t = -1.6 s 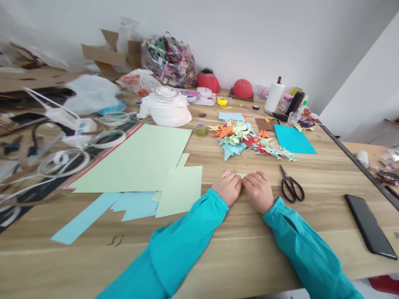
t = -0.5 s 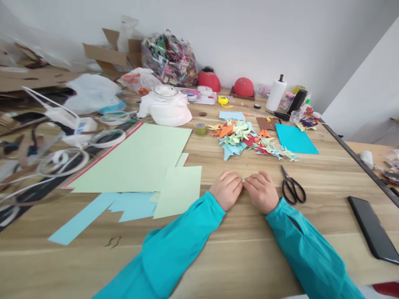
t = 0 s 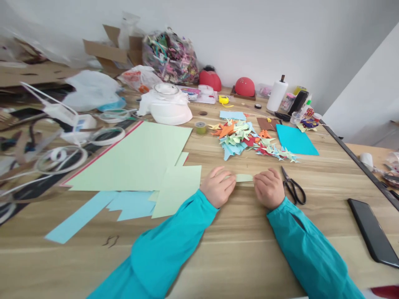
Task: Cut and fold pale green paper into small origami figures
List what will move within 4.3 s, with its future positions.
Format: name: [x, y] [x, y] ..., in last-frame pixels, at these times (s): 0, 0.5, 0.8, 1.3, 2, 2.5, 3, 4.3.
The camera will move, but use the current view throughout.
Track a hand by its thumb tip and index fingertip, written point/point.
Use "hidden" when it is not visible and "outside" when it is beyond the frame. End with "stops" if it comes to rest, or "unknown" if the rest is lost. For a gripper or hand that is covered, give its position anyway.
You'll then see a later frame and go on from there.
small pale green folded paper: [244, 178] [243, 181] [244, 182] [251, 166] [244, 184] [244, 177] [245, 180] [229, 180]
left hand: [236, 182]/[238, 184] [240, 186]/[243, 186] [242, 186]/[242, 187] [232, 178]/[236, 176] [240, 185]/[242, 185] [235, 182]/[237, 181] [240, 185]/[242, 185] [234, 173]/[234, 180]
right hand: [256, 182]/[253, 183] [249, 185]/[243, 185] [252, 184]/[246, 185] [265, 174]/[260, 174] [251, 185]/[245, 182] [265, 178]/[256, 173] [253, 184]/[247, 183] [244, 187]/[244, 190]

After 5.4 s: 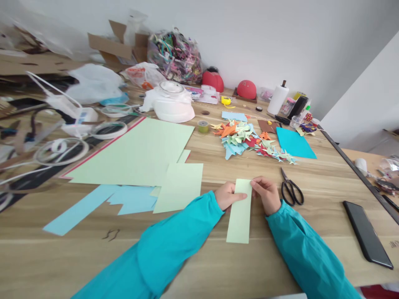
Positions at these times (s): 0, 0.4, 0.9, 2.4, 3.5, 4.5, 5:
small pale green folded paper: [239, 211] [240, 198] [250, 180] [244, 182] [245, 181] [243, 176] [240, 192]
left hand: [251, 196]/[248, 200] [250, 199]/[249, 195] [247, 187]/[243, 175] [244, 188]/[245, 188] [242, 187]/[244, 187] [232, 170]/[236, 174] [238, 173]/[249, 178]
right hand: [251, 182]/[251, 186] [258, 177]/[257, 180] [256, 177]/[258, 183] [248, 187]/[244, 189] [249, 186]/[244, 185] [262, 179]/[258, 176] [255, 185]/[247, 181]

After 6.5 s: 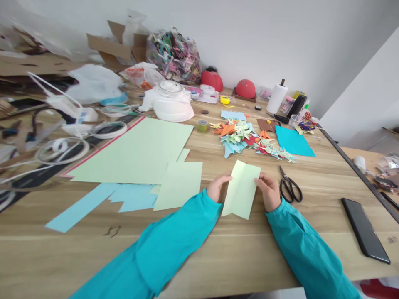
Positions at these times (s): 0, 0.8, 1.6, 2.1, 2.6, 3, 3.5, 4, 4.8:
small pale green folded paper: [241, 190] [248, 189] [242, 173] [245, 183] [244, 194] [243, 196] stops
left hand: [234, 177]/[242, 171] [236, 182]/[242, 171] [233, 171]/[229, 165] [238, 178]/[235, 163] [232, 176]/[239, 171] [236, 178]/[240, 176] stops
right hand: [255, 178]/[253, 179] [260, 173]/[262, 174] [255, 178]/[264, 170] [255, 178]/[255, 174] [252, 182]/[252, 177] [253, 184]/[253, 176] [253, 179]/[251, 173] [252, 179]/[250, 173] [251, 183]/[242, 180]

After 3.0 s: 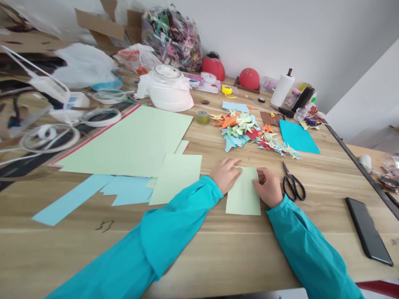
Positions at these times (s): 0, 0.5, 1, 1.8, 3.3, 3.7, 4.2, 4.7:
left hand: [237, 173]/[241, 171] [241, 172]/[241, 171] [241, 173]/[241, 170] [242, 172]/[241, 171] [240, 174]/[244, 169] [239, 173]/[243, 166] [240, 176]/[245, 169] [245, 178]/[245, 169]
right hand: [255, 180]/[255, 172] [255, 175]/[253, 169] [254, 175]/[252, 169] [253, 179]/[243, 175] stops

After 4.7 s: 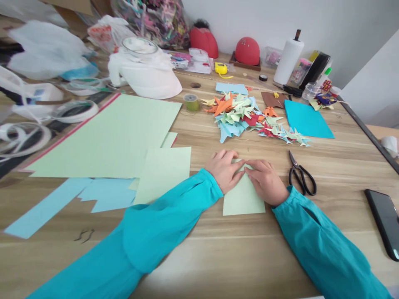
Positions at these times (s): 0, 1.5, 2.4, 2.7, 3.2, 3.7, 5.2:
left hand: [244, 172]/[245, 161] [246, 172]/[246, 162] [246, 171]/[246, 165] [245, 171]/[246, 163] [243, 172]/[245, 161] [242, 169]/[244, 156] [245, 177]/[244, 178]
right hand: [249, 174]/[242, 172] [257, 172]/[253, 171] [259, 176]/[259, 183] [259, 176]/[258, 183] [262, 177]/[257, 183] [249, 176]/[244, 169] [252, 171]/[244, 162]

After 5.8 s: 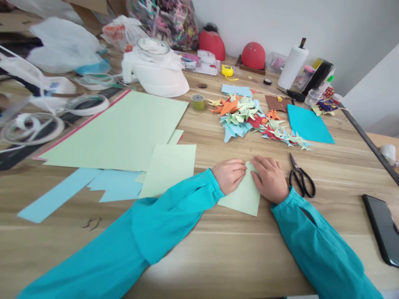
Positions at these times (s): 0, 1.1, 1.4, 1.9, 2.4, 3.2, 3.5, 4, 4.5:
left hand: [245, 174]/[248, 176] [246, 174]/[248, 175] [246, 173]/[247, 174] [246, 174]/[247, 175] [244, 175]/[247, 175] [234, 181]/[242, 177] [232, 179]/[239, 176] [245, 179]/[245, 173] [246, 177]/[244, 174]

